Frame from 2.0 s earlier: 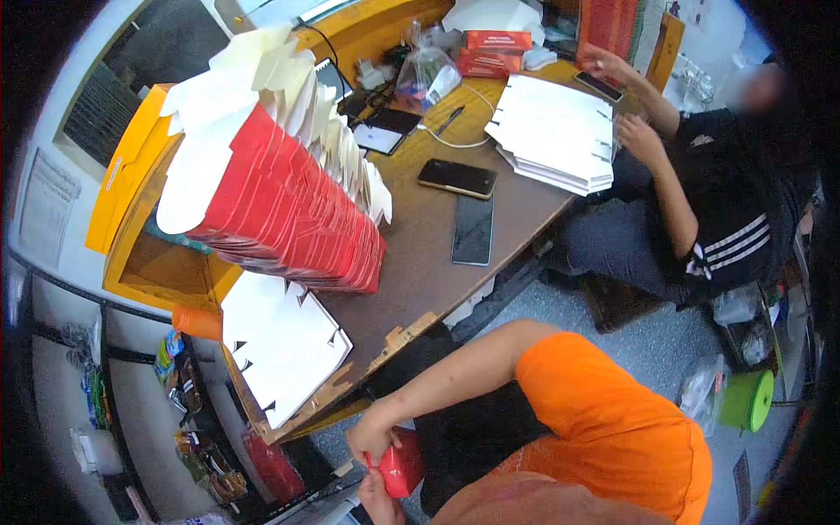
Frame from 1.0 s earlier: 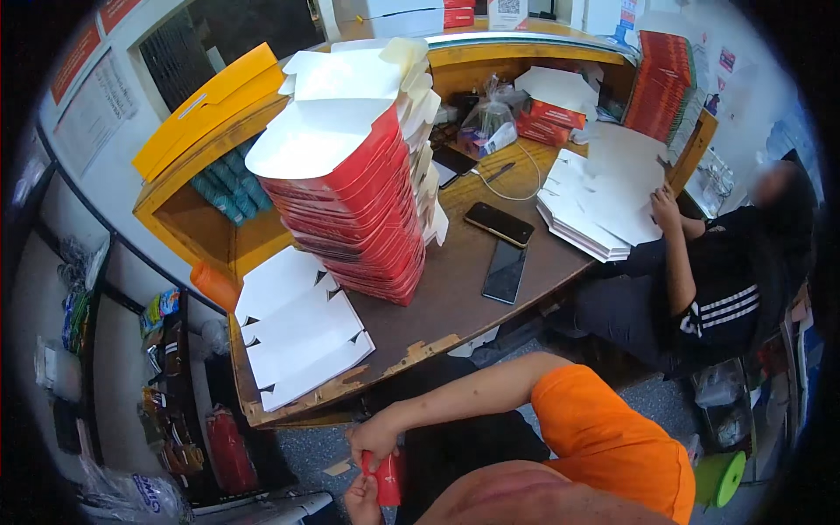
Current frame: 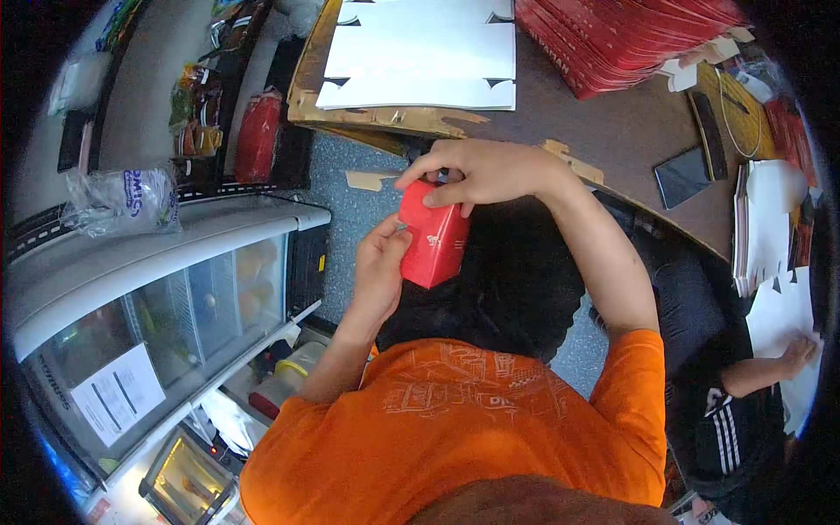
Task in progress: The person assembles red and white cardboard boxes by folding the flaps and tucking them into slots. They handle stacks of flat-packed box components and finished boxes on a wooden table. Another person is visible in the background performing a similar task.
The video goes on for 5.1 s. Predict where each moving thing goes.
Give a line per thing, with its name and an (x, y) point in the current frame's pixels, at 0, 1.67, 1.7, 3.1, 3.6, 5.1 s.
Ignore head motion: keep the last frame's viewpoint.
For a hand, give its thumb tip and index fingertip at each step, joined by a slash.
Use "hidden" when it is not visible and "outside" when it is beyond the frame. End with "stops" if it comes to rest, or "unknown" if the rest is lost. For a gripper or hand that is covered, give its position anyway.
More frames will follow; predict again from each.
red and white cardboard box: (432, 236) (401, 250) (399, 249) (410, 132) (390, 71) (419, 152)
left hand: (410, 227)/(420, 209) (400, 219)/(406, 210) (397, 218)/(403, 208) (437, 170)/(430, 132) (350, 201)/(245, 152) (436, 216)/(425, 175)
right hand: (427, 201)/(408, 189) (406, 216)/(421, 216) (404, 215)/(418, 215) (414, 131)/(422, 83) (480, 76)/(449, 82) (434, 151)/(430, 124)

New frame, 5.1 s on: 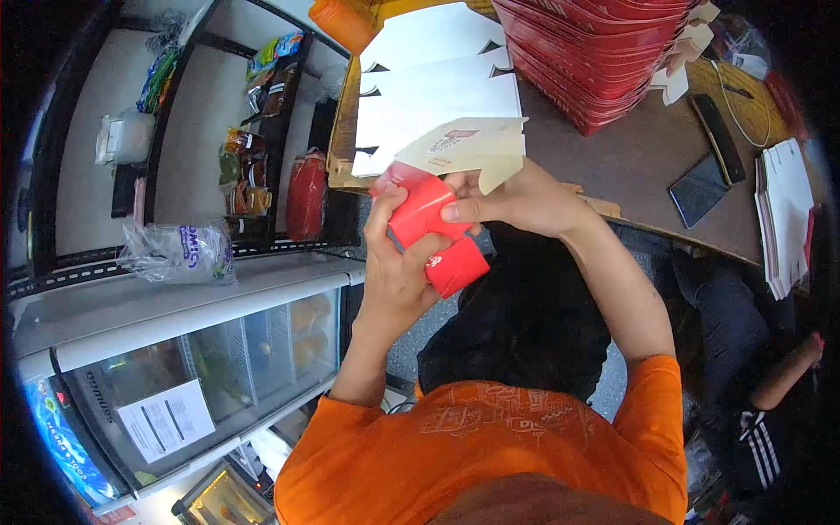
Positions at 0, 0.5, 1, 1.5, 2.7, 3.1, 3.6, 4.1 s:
red and white cardboard box: (438, 217) (440, 214) (440, 212) (448, 187) (450, 198) (456, 235) (460, 258) (466, 257)
left hand: (463, 270)/(444, 237) (478, 279)/(456, 243) (470, 268)/(448, 236) (495, 252)/(435, 185) (448, 222)/(412, 174) (460, 254)/(461, 235) (463, 264)/(455, 253) (486, 274)/(470, 264)
right hand: (448, 216)/(444, 191) (452, 212)/(456, 195) (446, 215)/(451, 197) (442, 177)/(436, 173) (443, 196)/(431, 160) (442, 205)/(419, 188) (419, 203)/(411, 240) (422, 204)/(407, 229)

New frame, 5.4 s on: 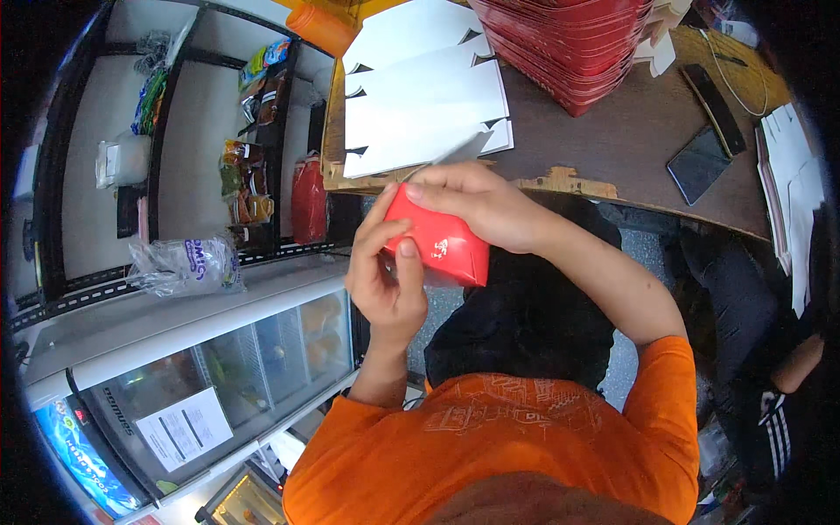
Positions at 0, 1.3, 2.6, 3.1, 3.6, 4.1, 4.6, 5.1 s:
red and white cardboard box: (438, 232) (436, 235) (372, 193) (381, 185) (382, 200) (384, 190) (330, 186) (307, 173)
left hand: (433, 247)/(395, 209) (391, 228)/(391, 195) (360, 223)/(339, 196) (421, 243)/(392, 205) (413, 262)/(389, 217) (417, 254)/(397, 208) (250, 240)/(269, 204) (269, 269)/(263, 217)
right hand: (410, 192)/(398, 209) (410, 224)/(404, 223) (409, 218)/(417, 221) (416, 239)/(394, 221) (414, 260)/(396, 250) (412, 260)/(400, 251) (417, 210)/(412, 179) (415, 212)/(414, 138)

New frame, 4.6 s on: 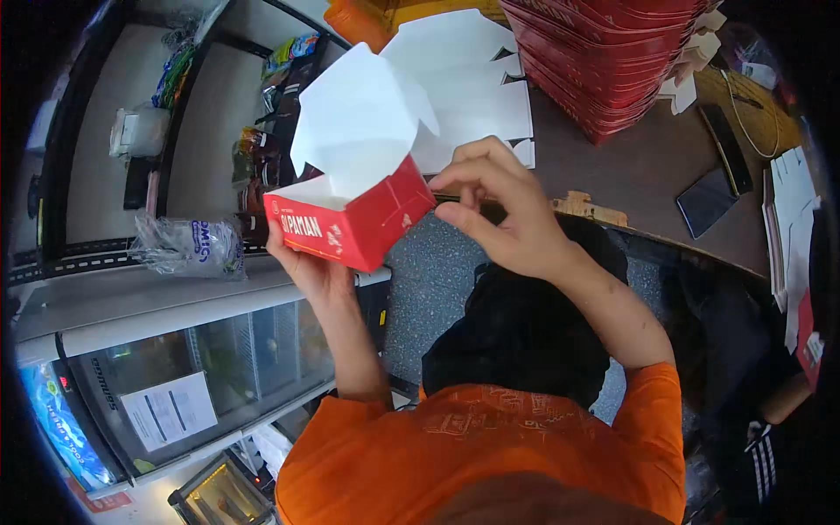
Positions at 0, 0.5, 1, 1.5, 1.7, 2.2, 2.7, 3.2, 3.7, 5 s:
red and white cardboard box: (352, 184) (338, 167) (335, 170) hidden hidden hidden hidden hidden hidden hidden
left hand: (265, 227)/(288, 194) (287, 258)/(282, 206) (269, 288)/(248, 200) outside unknown
right hand: (445, 217)/(443, 186) (442, 218)/(448, 147) (435, 297)/(427, 174) unknown

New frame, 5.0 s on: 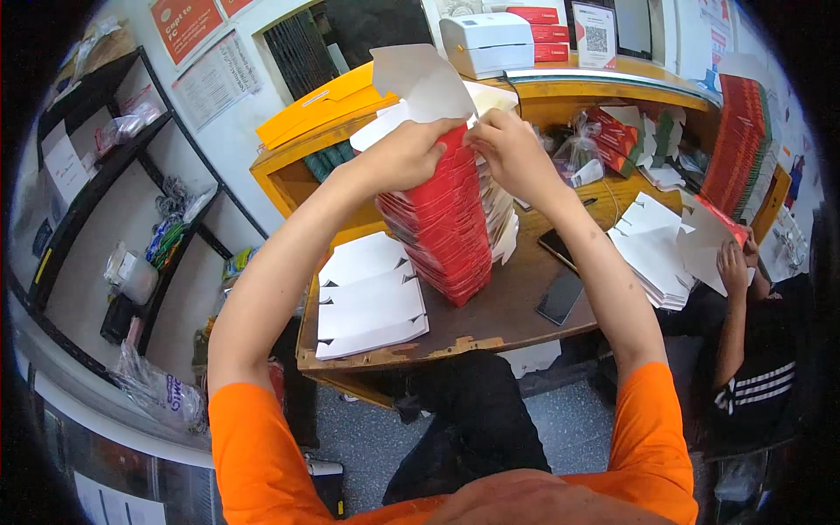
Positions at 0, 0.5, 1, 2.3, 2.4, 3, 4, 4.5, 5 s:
left hand: (441, 149)/(463, 120) (444, 150)/(457, 126) (391, 261)/(375, 256) (464, 346)/(473, 349) (463, 346)/(472, 350) (462, 347)/(472, 352) (463, 347)/(471, 352) (464, 345)/(473, 348) (483, 337)/(488, 338)
right hand: (481, 146)/(473, 139) (480, 156)/(471, 144) (448, 310)/(487, 272) (467, 301)/(491, 279) (467, 301)/(491, 279) (466, 301)/(491, 278) (465, 302)/(490, 279) (470, 298)/(493, 277) (480, 294)/(498, 271)

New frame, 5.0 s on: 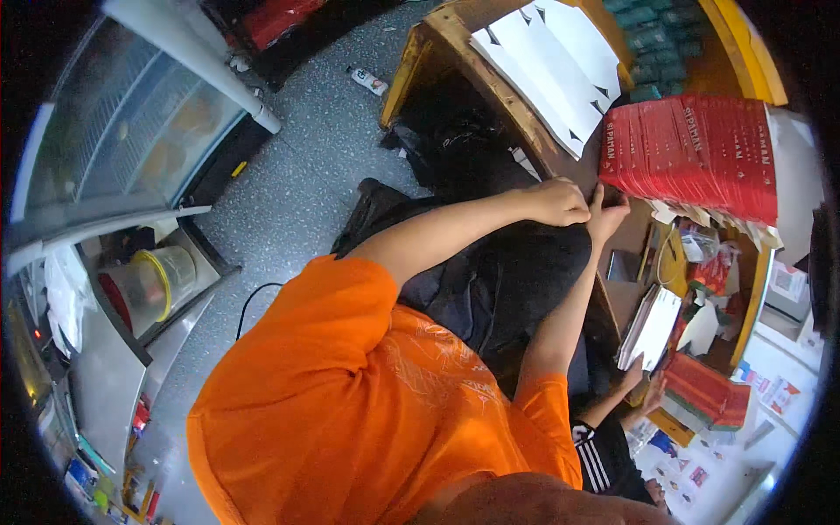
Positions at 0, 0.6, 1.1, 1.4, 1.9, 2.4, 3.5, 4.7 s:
flat red and green printed box blanks: hidden hidden (649, 322) (649, 322) (649, 322) (648, 323) (651, 347) (497, 245)
left hand: (583, 218)/(575, 218) (579, 212)/(575, 211) (559, 181)/(560, 182) (553, 176)/(553, 177) (544, 179)/(541, 180) (544, 187)/(536, 185) (619, 190)/(609, 185) (483, 169)/(478, 181)
right hand: (599, 185)/(620, 194) (575, 224)/(587, 206) (564, 217)/(583, 202) (560, 217)/(577, 207) (631, 291)/(636, 293) (641, 316)/(639, 315) (640, 400)/(646, 389) (537, 297)/(533, 275)

